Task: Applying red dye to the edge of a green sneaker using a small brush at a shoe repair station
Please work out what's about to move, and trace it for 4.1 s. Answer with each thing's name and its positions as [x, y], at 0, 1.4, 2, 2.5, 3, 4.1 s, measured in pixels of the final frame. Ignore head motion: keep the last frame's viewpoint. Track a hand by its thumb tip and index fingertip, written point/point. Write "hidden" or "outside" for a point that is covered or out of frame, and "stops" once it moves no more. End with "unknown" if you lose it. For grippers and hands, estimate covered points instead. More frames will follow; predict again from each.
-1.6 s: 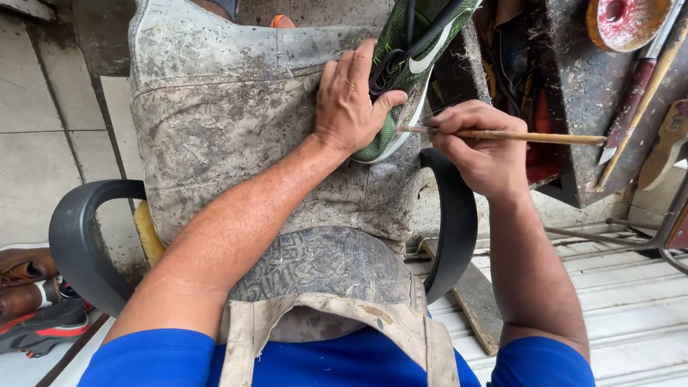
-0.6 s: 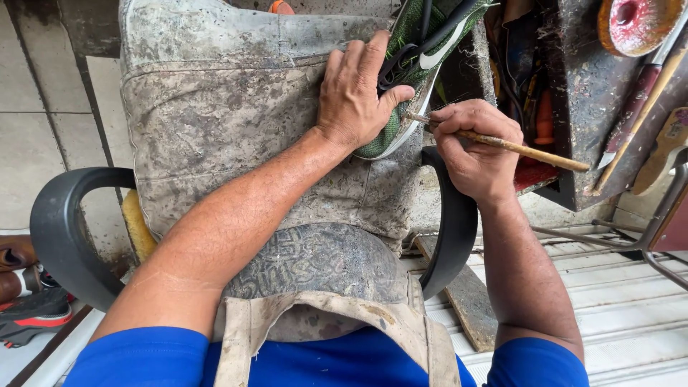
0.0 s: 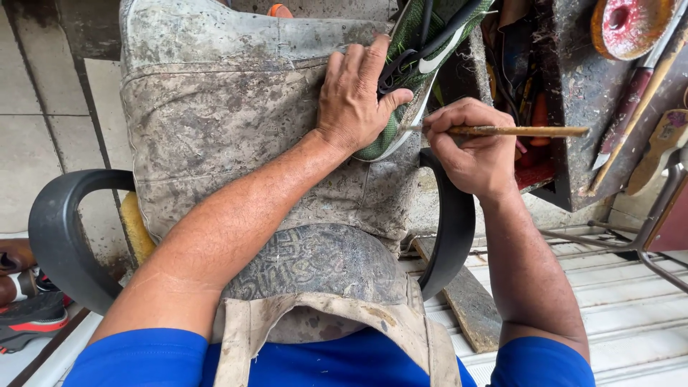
green sneaker with white sole: [417, 62] [428, 53] [423, 45] [423, 47] [415, 65] [418, 67]
small wooden-handled brush: [497, 130] [466, 117] outside [685, 80] [469, 149] [481, 143]
left hand: [414, 94]/[382, 40] [418, 100]/[389, 41] [400, 118]/[370, 48] [401, 114]/[372, 51] [404, 107]/[371, 50] [407, 107]/[373, 51]
right hand: [437, 131]/[433, 134] [418, 126]/[426, 129] [670, 14]/[685, 11] [661, 68]/[677, 78] [410, 149]/[417, 144] [419, 141]/[432, 138]

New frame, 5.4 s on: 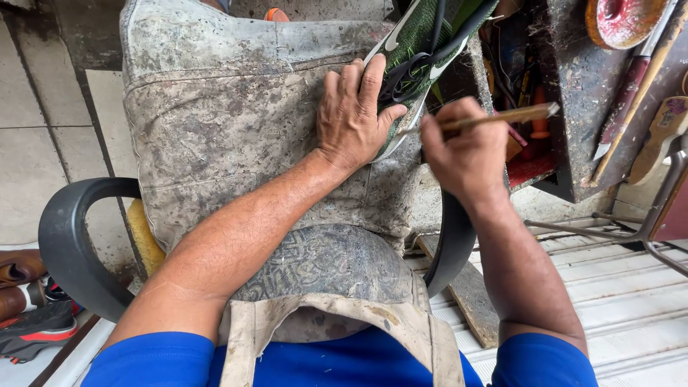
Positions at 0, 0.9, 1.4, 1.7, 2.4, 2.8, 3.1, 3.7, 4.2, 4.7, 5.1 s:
green sneaker with white sole: [419, 67] [425, 44] [414, 66] [415, 70] [413, 65] [413, 66] [413, 65] [411, 69] [412, 69] [416, 67] [418, 50]
small wooden-handled brush: [478, 120] outside [587, 114] [476, 136] [473, 147] [476, 152] [473, 154] [444, 155] [441, 159] [499, 149] outside
left hand: [411, 110]/[379, 57] [399, 120]/[370, 55] [398, 117]/[369, 59] stops
right hand: [430, 110]/[443, 121] [663, 1]/[675, 3] [554, 104]/[575, 105] [410, 150]/[424, 147] [404, 148]/[419, 150] [413, 142]/[426, 149] [409, 146]/[423, 152] [396, 153]/[409, 156] [383, 160]/[399, 163] [443, 152]/[455, 156] [672, 10]/outside

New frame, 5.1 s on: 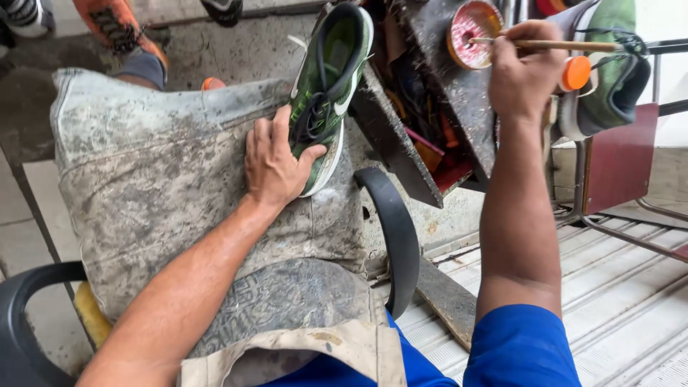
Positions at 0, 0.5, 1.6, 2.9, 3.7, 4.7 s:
green sneaker with white sole: [326, 97] [328, 99] [322, 110] [325, 114] [327, 111] [329, 110]
small wooden-handled brush: [543, 44] [556, 66] [395, 160] [359, 178] [384, 204] [380, 190]
right hand: [500, 39]/[508, 37] [517, 53]/[529, 56] [344, 168]/[349, 169] [318, 186]/[332, 188] [333, 182]/[344, 187] [331, 189]/[342, 194]

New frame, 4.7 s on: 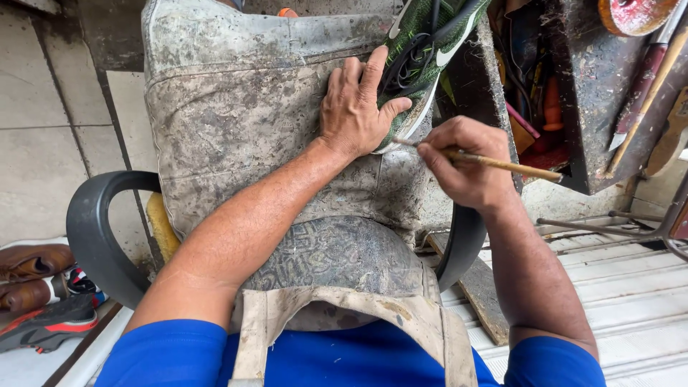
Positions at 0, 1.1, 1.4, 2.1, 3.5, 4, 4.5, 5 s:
green sneaker with white sole: [427, 56] [381, 28] [221, 77] [267, 195] [310, 206] [325, 205] [315, 192] [222, 65]
small wooden-handled brush: [476, 158] [459, 218] [384, 167] [406, 222] [404, 210] [423, 234] [390, 201] [352, 152]
left hand: [409, 102]/[380, 50] [363, 90]/[337, 64] [295, 118]/[288, 128] [337, 187]/[327, 153] [345, 172]/[336, 150] [340, 220]/[325, 185] [354, 203]/[326, 182] [212, 62]/[241, 64]
right hand: [418, 147]/[430, 155] [424, 182]/[415, 187] [329, 157]/[346, 117] [357, 198]/[368, 153] [380, 177]/[394, 155] [405, 204]/[421, 196] [372, 194]/[380, 182] [317, 199]/[288, 105]

